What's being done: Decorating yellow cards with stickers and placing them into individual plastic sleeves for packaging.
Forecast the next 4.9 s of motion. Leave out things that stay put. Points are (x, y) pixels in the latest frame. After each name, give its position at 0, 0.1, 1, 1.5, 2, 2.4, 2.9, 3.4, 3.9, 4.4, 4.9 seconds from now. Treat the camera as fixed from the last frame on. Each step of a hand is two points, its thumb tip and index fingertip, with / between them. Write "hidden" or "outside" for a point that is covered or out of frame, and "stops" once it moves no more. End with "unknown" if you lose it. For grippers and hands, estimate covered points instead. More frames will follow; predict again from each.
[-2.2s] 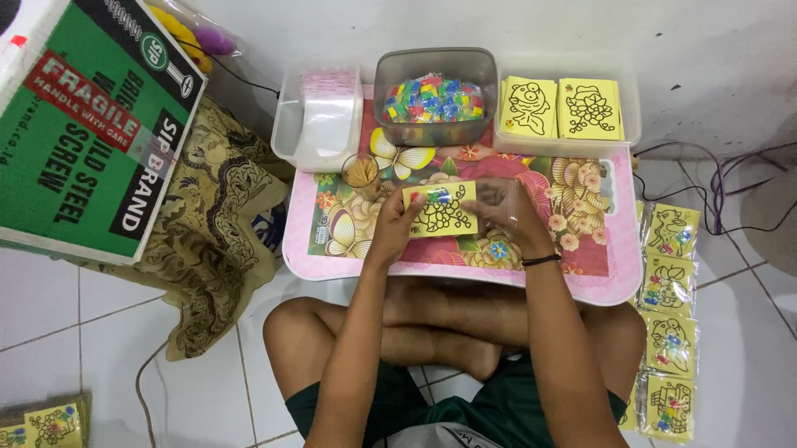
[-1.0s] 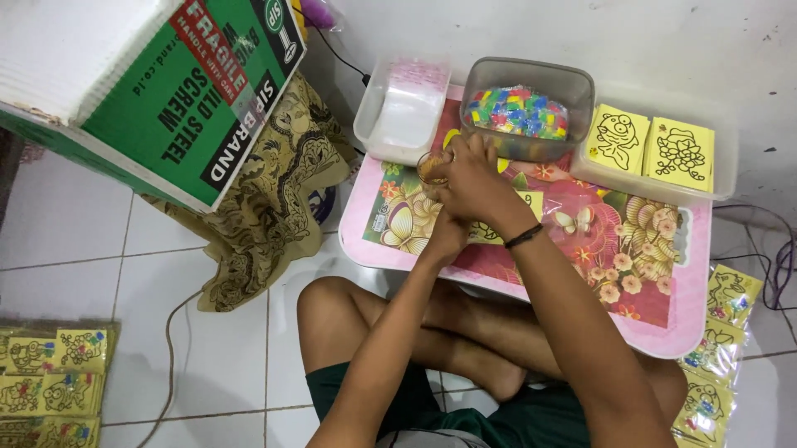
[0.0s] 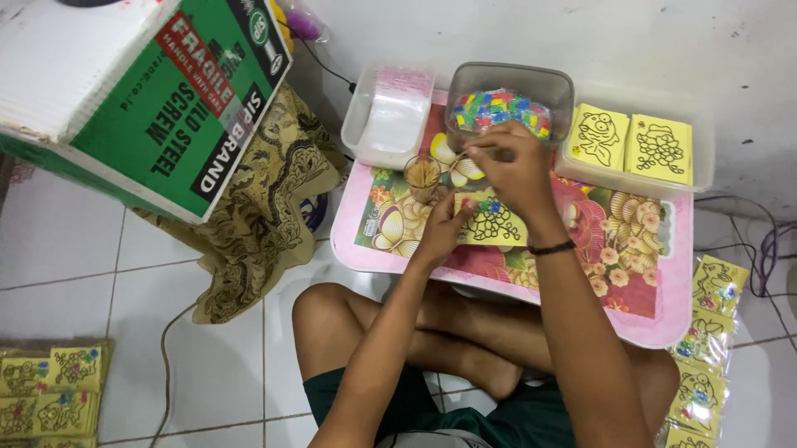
yellow grape card in clear sleeve: (491, 220) (491, 217) (492, 214) (493, 214) (491, 215) (492, 212) (523, 237) (516, 243) (523, 248) (519, 242) (549, 236)
wooden toothpick: (466, 153) (508, 157) (585, 199) (554, 215) (536, 225) hidden hidden hidden hidden hidden hidden
left hand: (471, 206)/(478, 189) (470, 204)/(475, 189) (464, 200)/(468, 195) (464, 199)/(468, 196) (465, 198)/(470, 194) (462, 198)/(466, 193) (488, 212)/(489, 192) (490, 211)/(484, 182) (493, 212)/(496, 209) (490, 214)/(488, 197) (485, 212)/(487, 205)
right hand: (470, 153)/(469, 147) (520, 154)/(518, 150) (592, 199)/(598, 198) (538, 213)/(545, 205) (524, 222)/(532, 211) (611, 209)/(570, 183) (548, 214)/(588, 159) (535, 225)/(542, 204) (540, 223)/(541, 220) (536, 231)/(551, 200) (566, 213)/(562, 209)

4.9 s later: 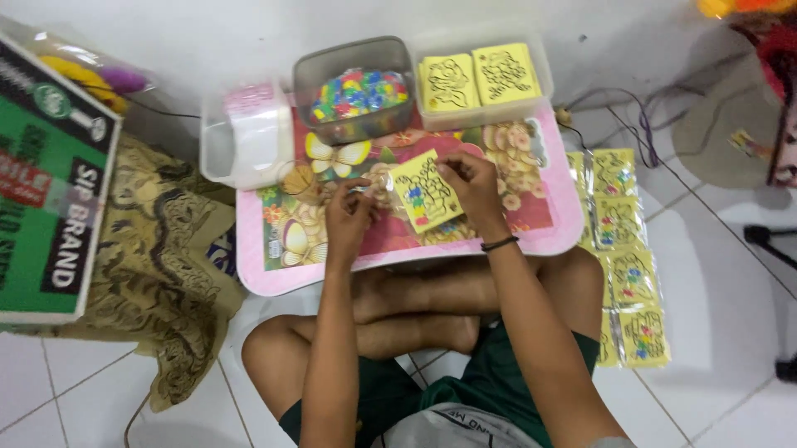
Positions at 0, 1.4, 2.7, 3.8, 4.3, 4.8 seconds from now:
yellow grape card in clear sleeve: (426, 192) (650, 335) (641, 327) stops
clear plastic sleeve: hidden hidden hidden hidden (246, 131) (226, 97)
left hand: (369, 192)/(369, 184) (375, 191)/(379, 193) (379, 192)/(386, 194) (377, 195)/(380, 188) (372, 201)/(372, 209) (371, 195)/(376, 190)
right hand: (439, 164)/(435, 161) (668, 326)/(675, 321) (664, 303)/(666, 294) (255, 129)/(255, 128) (277, 140)/(274, 136) (242, 105)/(234, 101)

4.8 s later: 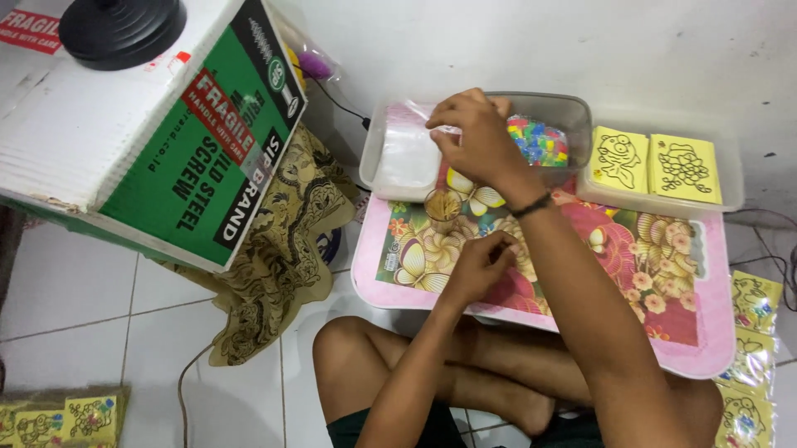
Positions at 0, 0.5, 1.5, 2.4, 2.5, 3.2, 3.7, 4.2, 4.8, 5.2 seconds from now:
clear plastic sleeve: (423, 128) (520, 224) (522, 258) (518, 261) (518, 262) (525, 266) (523, 271) (517, 271) stops
left hand: (510, 255)/(517, 252) (460, 221)/(507, 231) (513, 250)/(517, 249) (516, 258)/(514, 259) stops
right hand: (434, 139)/(428, 133) (551, 239)/(550, 236) (538, 247)/(542, 243) (548, 248)/(545, 246) (550, 243)/(548, 254) (604, 220)/(572, 245) (672, 168)/(668, 161) (651, 192)/(657, 169) (632, 191)/(621, 175) (654, 156)/(649, 155)

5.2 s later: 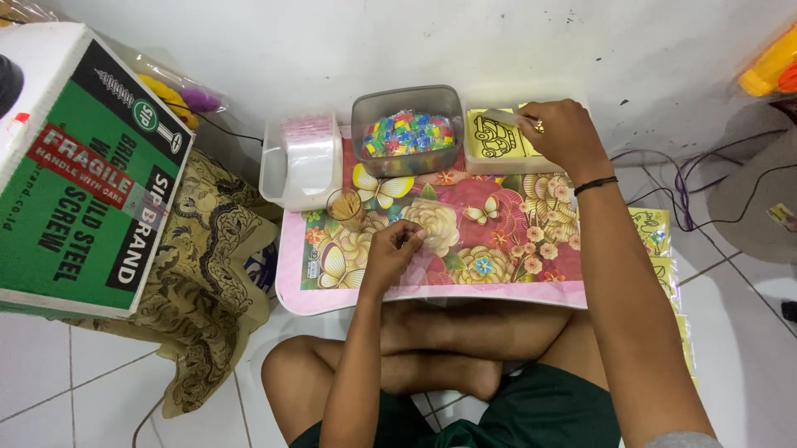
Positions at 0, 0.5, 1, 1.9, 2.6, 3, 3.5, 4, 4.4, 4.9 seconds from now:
yellow fish card: (503, 118) (531, 104) (479, 174) (459, 215) (448, 230) (446, 233) (445, 235) (437, 242) (428, 267) (435, 216)
clear plastic sleeve: (422, 249) (422, 251) (419, 253) (421, 264) (418, 269) (431, 275) (436, 275) (428, 270) (428, 269) (444, 215)
left hand: (424, 235)/(424, 235) (423, 235)/(423, 236) (422, 234)/(421, 235) (421, 240)/(421, 239) (426, 243)/(426, 240) (429, 247)/(429, 243) (428, 244)/(426, 239) (425, 240)/(427, 236) (426, 241)/(424, 236) (385, 224)/(413, 219)
right hand: (521, 119)/(519, 119) (544, 117)/(529, 117) (498, 188)/(502, 170) (480, 208)/(485, 173) (468, 220)/(465, 198) (467, 220)/(467, 201) (473, 214)/(472, 204) (463, 231)/(459, 214) (452, 248)/(447, 236) (472, 210)/(471, 196)

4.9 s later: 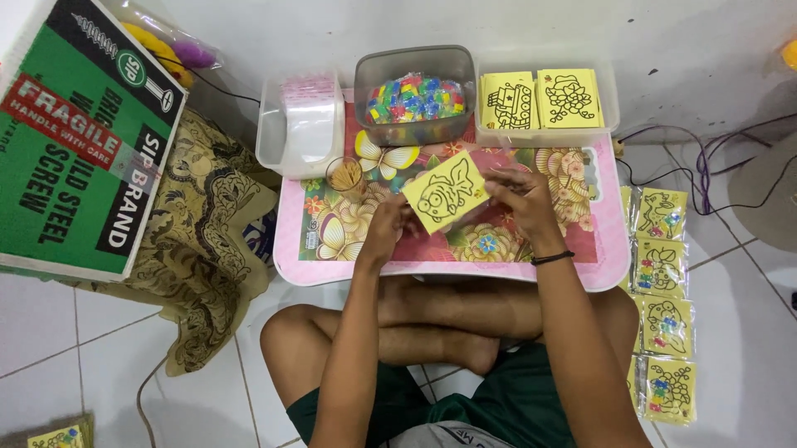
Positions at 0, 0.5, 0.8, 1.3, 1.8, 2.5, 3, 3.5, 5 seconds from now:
yellow fish card: (446, 192) (437, 193) (432, 193) (431, 192) (433, 191) (437, 193) (429, 193) (428, 204) (432, 216)
clear plastic sleeve: (456, 192) (449, 189) (444, 187) (441, 186) (440, 187) (449, 188) (443, 188) (444, 202) (444, 214)
small multicolored sticker packet: hidden hidden hidden hidden (394, 97) (420, 88) (508, 156) (494, 189) (437, 209)
left hand: (393, 199)/(423, 194) (418, 205)/(421, 214) (414, 202)/(418, 213) (412, 200)/(418, 213) (414, 202)/(415, 215) (420, 202)/(422, 218) (412, 196)/(414, 210) (411, 201)/(413, 208) (429, 216)/(421, 217)
right hand: (485, 187)/(485, 172) (512, 171)/(504, 183) (525, 163)/(509, 158) (518, 131)/(521, 120) (399, 110)/(396, 107) (406, 104)/(416, 90) (515, 152)/(516, 146) (505, 190)/(501, 190) (450, 212)/(453, 204)

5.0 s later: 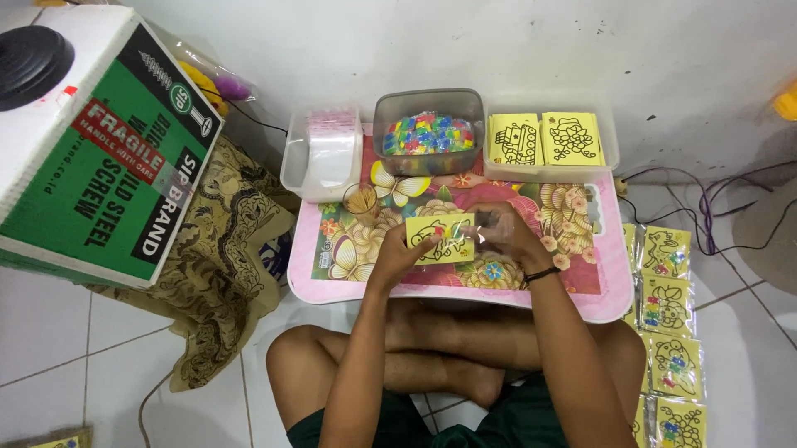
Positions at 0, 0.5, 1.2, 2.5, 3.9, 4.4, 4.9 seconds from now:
yellow fish card: (441, 239) (446, 241) (449, 240) (451, 239) (438, 227) (428, 238) (446, 221)
clear plastic sleeve: (453, 238) (460, 239) (462, 239) (464, 238) (454, 226) (437, 238) (461, 220)
small multicolored sticker packet: (446, 233) (445, 231) (438, 231) (442, 230) (426, 218) hidden hidden
left hand: (439, 239)/(430, 240) (433, 239)/(433, 240) (434, 238)/(434, 242) (433, 239)/(434, 243) (418, 223)/(423, 230) (415, 225)/(417, 235) (413, 230)/(419, 242)
right hand: (459, 236)/(462, 228) (459, 232)/(459, 221) (456, 232)/(463, 229) (460, 227)/(463, 226) (508, 183)/(504, 163) (367, 194)/(364, 192) (353, 195)/(354, 193)

